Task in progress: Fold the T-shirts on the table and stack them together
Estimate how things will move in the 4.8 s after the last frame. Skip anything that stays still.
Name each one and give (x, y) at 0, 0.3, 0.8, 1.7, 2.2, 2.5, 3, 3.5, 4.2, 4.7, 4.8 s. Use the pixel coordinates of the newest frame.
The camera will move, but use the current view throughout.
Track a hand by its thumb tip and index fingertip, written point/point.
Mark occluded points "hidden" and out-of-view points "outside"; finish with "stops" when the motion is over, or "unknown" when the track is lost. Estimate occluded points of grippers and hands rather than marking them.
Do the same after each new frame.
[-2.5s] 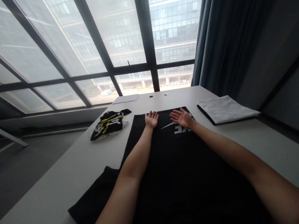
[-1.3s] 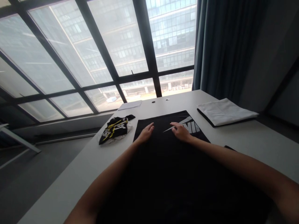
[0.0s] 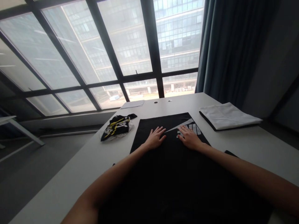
left hand: (167, 136)/(167, 131) (152, 168)/(154, 152) (153, 166)/(155, 151) (172, 161)/(174, 148) unknown
right hand: (178, 136)/(177, 128) (190, 160)/(186, 146) (192, 159)/(190, 147) (178, 151)/(176, 141) (183, 151)/(181, 141) stops

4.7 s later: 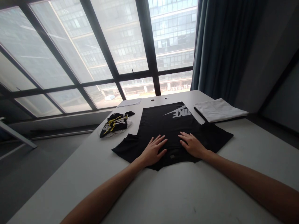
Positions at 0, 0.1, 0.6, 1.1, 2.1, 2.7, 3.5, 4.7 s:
left hand: (167, 151)/(169, 140) (170, 156)/(174, 144) (174, 170)/(182, 157) (169, 153)/(171, 143) (163, 147)/(164, 138) (163, 145)/(162, 136) (168, 155)/(173, 144) (194, 146)/(198, 137)
right hand: (181, 140)/(178, 134) (185, 135)/(180, 130) (183, 141)/(180, 135) (183, 141)/(180, 135) (183, 141)/(180, 135) (183, 141)/(180, 135) (183, 142)/(180, 135) (203, 130)/(200, 125)

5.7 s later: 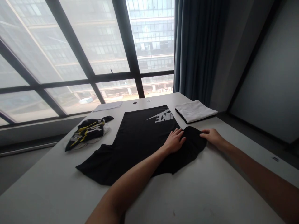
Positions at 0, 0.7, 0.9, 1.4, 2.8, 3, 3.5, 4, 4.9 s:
left hand: (186, 138)/(185, 132) (170, 125)/(173, 130) (174, 132)/(172, 129) (171, 135)/(170, 125) (179, 138)/(177, 131) (177, 136)/(175, 129) (179, 139)/(178, 131) (192, 158)/(193, 155) (181, 138)/(181, 132)
right hand: (200, 134)/(198, 133) (178, 125)/(174, 124) (181, 125)/(178, 124) (178, 129)/(177, 129) (180, 127)/(179, 127) stops

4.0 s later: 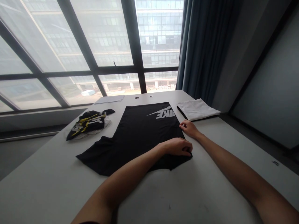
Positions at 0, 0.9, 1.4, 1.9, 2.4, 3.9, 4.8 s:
left hand: (191, 156)/(191, 153) (181, 136)/(181, 130) stops

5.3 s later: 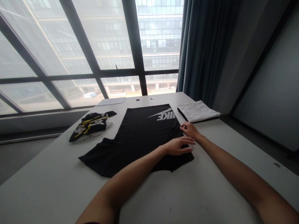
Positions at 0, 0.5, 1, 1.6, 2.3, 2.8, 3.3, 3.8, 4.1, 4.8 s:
left hand: (192, 150)/(198, 144) (183, 141)/(181, 132) (183, 141)/(180, 131) (183, 141)/(181, 131) (191, 148)/(192, 143) (190, 150)/(186, 149) (192, 155)/(187, 151) (193, 158)/(187, 151) (193, 157)/(186, 151) (194, 160)/(187, 151)

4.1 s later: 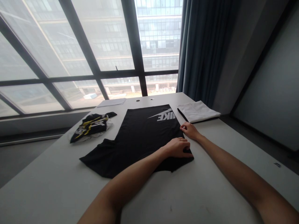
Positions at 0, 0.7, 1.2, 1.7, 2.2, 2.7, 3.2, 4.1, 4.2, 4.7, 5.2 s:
left hand: (193, 158)/(187, 151) (194, 160)/(187, 151) (194, 160)/(187, 151) (190, 145)/(187, 145) (184, 142)/(181, 132) stops

